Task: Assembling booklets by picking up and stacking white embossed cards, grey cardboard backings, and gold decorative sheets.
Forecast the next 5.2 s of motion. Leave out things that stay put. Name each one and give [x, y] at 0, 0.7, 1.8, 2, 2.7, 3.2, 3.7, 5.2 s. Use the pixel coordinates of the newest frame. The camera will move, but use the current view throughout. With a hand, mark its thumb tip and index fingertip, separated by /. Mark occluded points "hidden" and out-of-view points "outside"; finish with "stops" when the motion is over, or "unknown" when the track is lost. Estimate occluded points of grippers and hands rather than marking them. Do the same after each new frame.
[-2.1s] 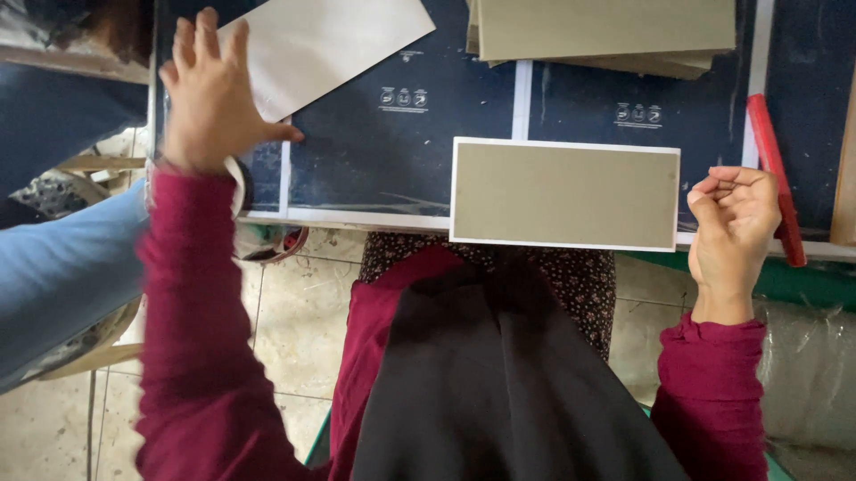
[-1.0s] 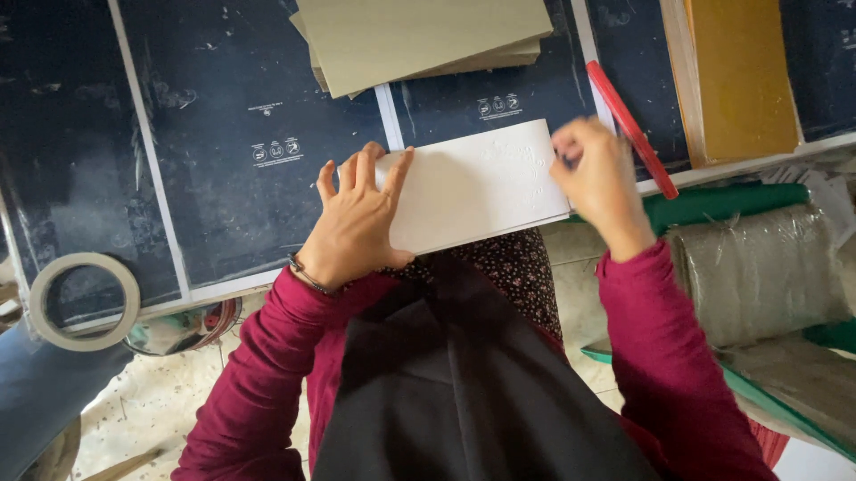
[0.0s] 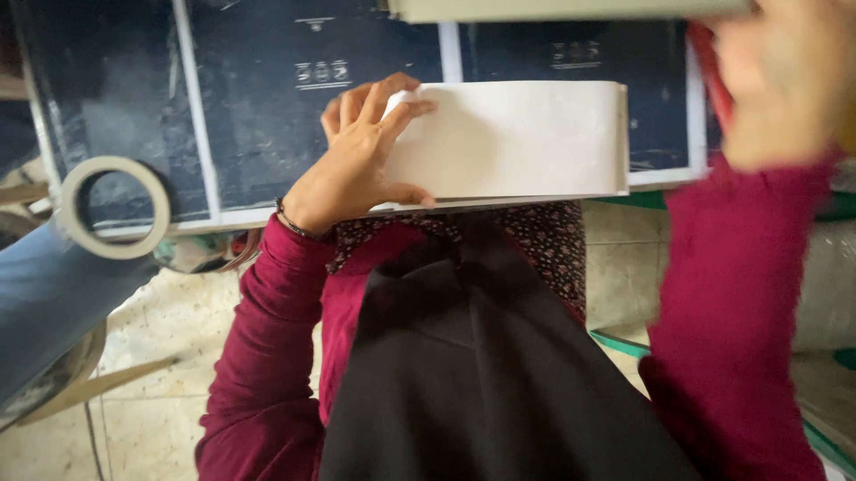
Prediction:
grey cardboard backing: hidden [699, 61] [515, 134] [517, 135] [520, 138] [517, 137] [513, 140] [499, 154]
left hand: [434, 209]/[437, 111] [430, 226]/[436, 94] [406, 179]/[398, 156] [407, 180]/[399, 158] [399, 182]/[389, 160] [397, 183]/[389, 162] [398, 190]/[396, 159] outside

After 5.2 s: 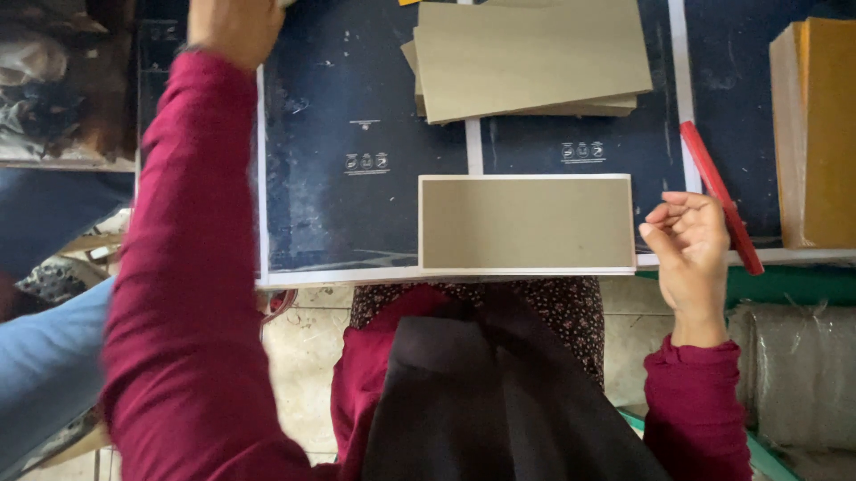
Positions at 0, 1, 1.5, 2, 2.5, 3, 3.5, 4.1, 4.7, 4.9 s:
gold sheet with white back: hidden hidden [429, 221] [524, 212] [517, 216] [520, 214] [520, 214] hidden hidden hidden
grey cardboard backing: [531, 56] [531, 56] [531, 56] [531, 56] [531, 56] [544, 84] [553, 105] [527, 216] [529, 215] [520, 216]
right hand: [645, 225]/[671, 197] [338, 248]/[329, 246] [575, 213]/[561, 186] [628, 232]/[650, 194] [622, 230]/[636, 203] unknown

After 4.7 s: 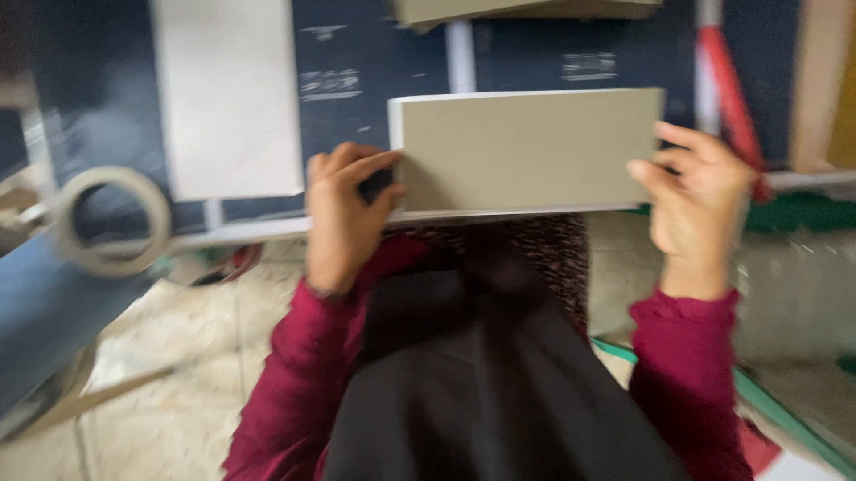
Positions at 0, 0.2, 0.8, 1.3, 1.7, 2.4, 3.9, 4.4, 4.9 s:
white embossed card: [227, 83] [227, 83] [227, 83] [227, 83] [227, 83] [226, 73] [519, 151] [514, 141] [514, 141]
grey cardboard backing: [530, 151] [516, 152] [511, 155] [511, 157] [515, 154] [515, 154] hidden hidden hidden
grey cardboard backing: [522, 7] [522, 7] [522, 7] [522, 7] [522, 7] [522, 7] [522, 7] outside outside
left hand: [401, 189]/[400, 158] [399, 195]/[397, 156] [398, 189]/[393, 159] [400, 196]/[404, 171] [287, 193]/[131, 160] [259, 188]/[151, 126] [404, 135]/[406, 102] [346, 138]/[358, 116] [352, 129]/[362, 123]
right hand: [632, 165]/[660, 128] [621, 158]/[646, 127] [620, 163]/[628, 135] [617, 163]/[620, 135] [653, 146]/[682, 120] [482, 181]/[485, 137] [646, 98]/[657, 78] unknown

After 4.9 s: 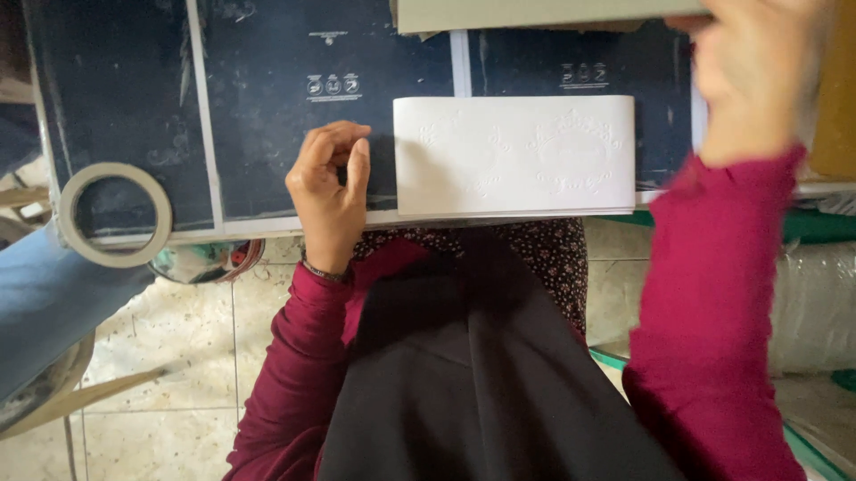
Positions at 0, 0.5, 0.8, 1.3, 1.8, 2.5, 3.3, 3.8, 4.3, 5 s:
grey cardboard backing: [555, 11] [533, 151] [527, 154] [528, 155] [512, 159] [505, 162] [507, 165] stops
gold sheet with white back: hidden hidden hidden hidden hidden hidden [166, 7] [166, 7] [167, 5] [246, 36]
white embossed card: hidden hidden hidden hidden hidden hidden hidden [77, 18] [77, 18] [246, 152]
left hand: [358, 138]/[368, 133] [409, 181]/[403, 163] [409, 183]/[399, 167] [404, 186]/[399, 168] [398, 189]/[391, 167] [397, 192]/[391, 173] [407, 193]/[403, 164] [267, 100]/[241, 78] [205, 86]/[202, 93] [194, 133]/[194, 130]
right hand: outside [644, 177]/[666, 138] [637, 179]/[657, 143] [633, 182]/[650, 147] [626, 178]/[635, 154] [617, 185]/[626, 158] [614, 179]/[630, 144] [636, 161]/[655, 134] [643, 152]/[653, 128] [316, 197]/[266, 173]

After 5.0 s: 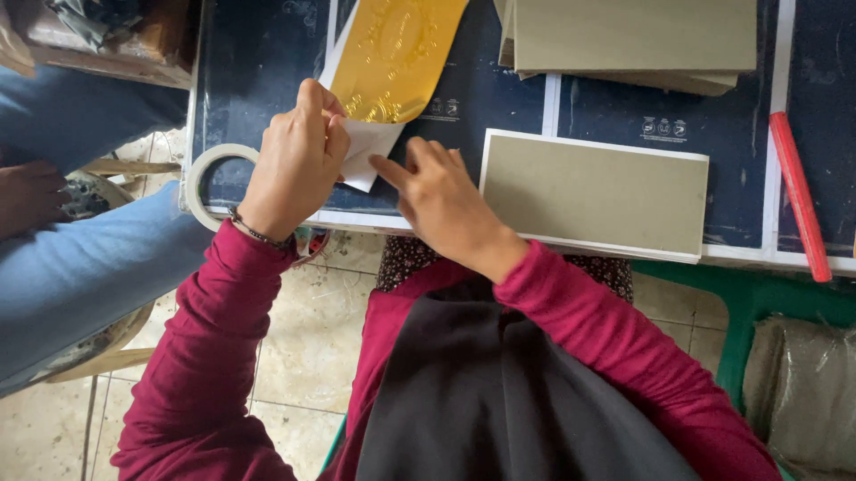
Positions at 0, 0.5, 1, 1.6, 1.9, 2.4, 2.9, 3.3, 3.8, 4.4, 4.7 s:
gold sheet with white back: [399, 47] [164, 15] [619, 145] [601, 188] [596, 189] [601, 183] [601, 183] hidden hidden hidden hidden
white embossed card: [364, 144] [405, 68] stops
grey cardboard backing: [635, 27] [635, 27] [635, 27] [635, 27] [635, 27] [632, 83] [629, 138] [626, 179] [611, 184] [597, 186] [591, 188]
left hand: [330, 121]/[330, 118] [144, 149]/[125, 117] [422, 81]/[441, 69] [471, 120]/[484, 126] [474, 126]/[482, 123] [388, 162]/[407, 138] [439, 167]/[449, 158] [488, 191]/[490, 169] [482, 199]/[485, 171] stops
right hand: [411, 194]/[377, 165] [410, 167]/[409, 160] [720, 196]/[745, 187] [689, 229]/[715, 214] [692, 221]/[704, 219] unknown

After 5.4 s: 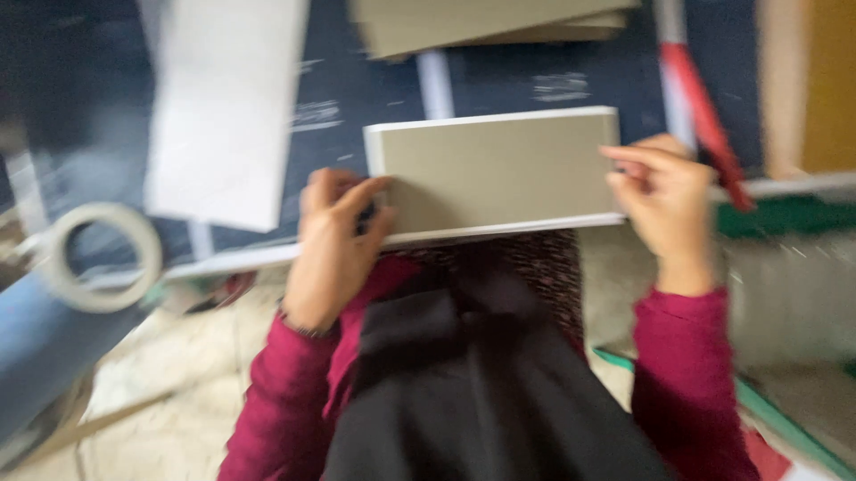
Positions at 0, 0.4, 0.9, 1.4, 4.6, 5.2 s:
white embossed card: [225, 100] [236, 101] [255, 153] [477, 162] [488, 168] hidden
grey cardboard backing: [492, 16] [492, 16] [492, 16] [492, 16] hidden [506, 161]
left hand: [386, 211]/[386, 180] [286, 218]/[154, 169] [257, 308]/[159, 221] [374, 273]/[361, 147] [325, 183]/[329, 156] [387, 198]/[379, 172]
right hand: [620, 172]/[614, 150] [652, 157]/[659, 133] [429, 199]/[383, 183] [595, 157]/[636, 100] unknown

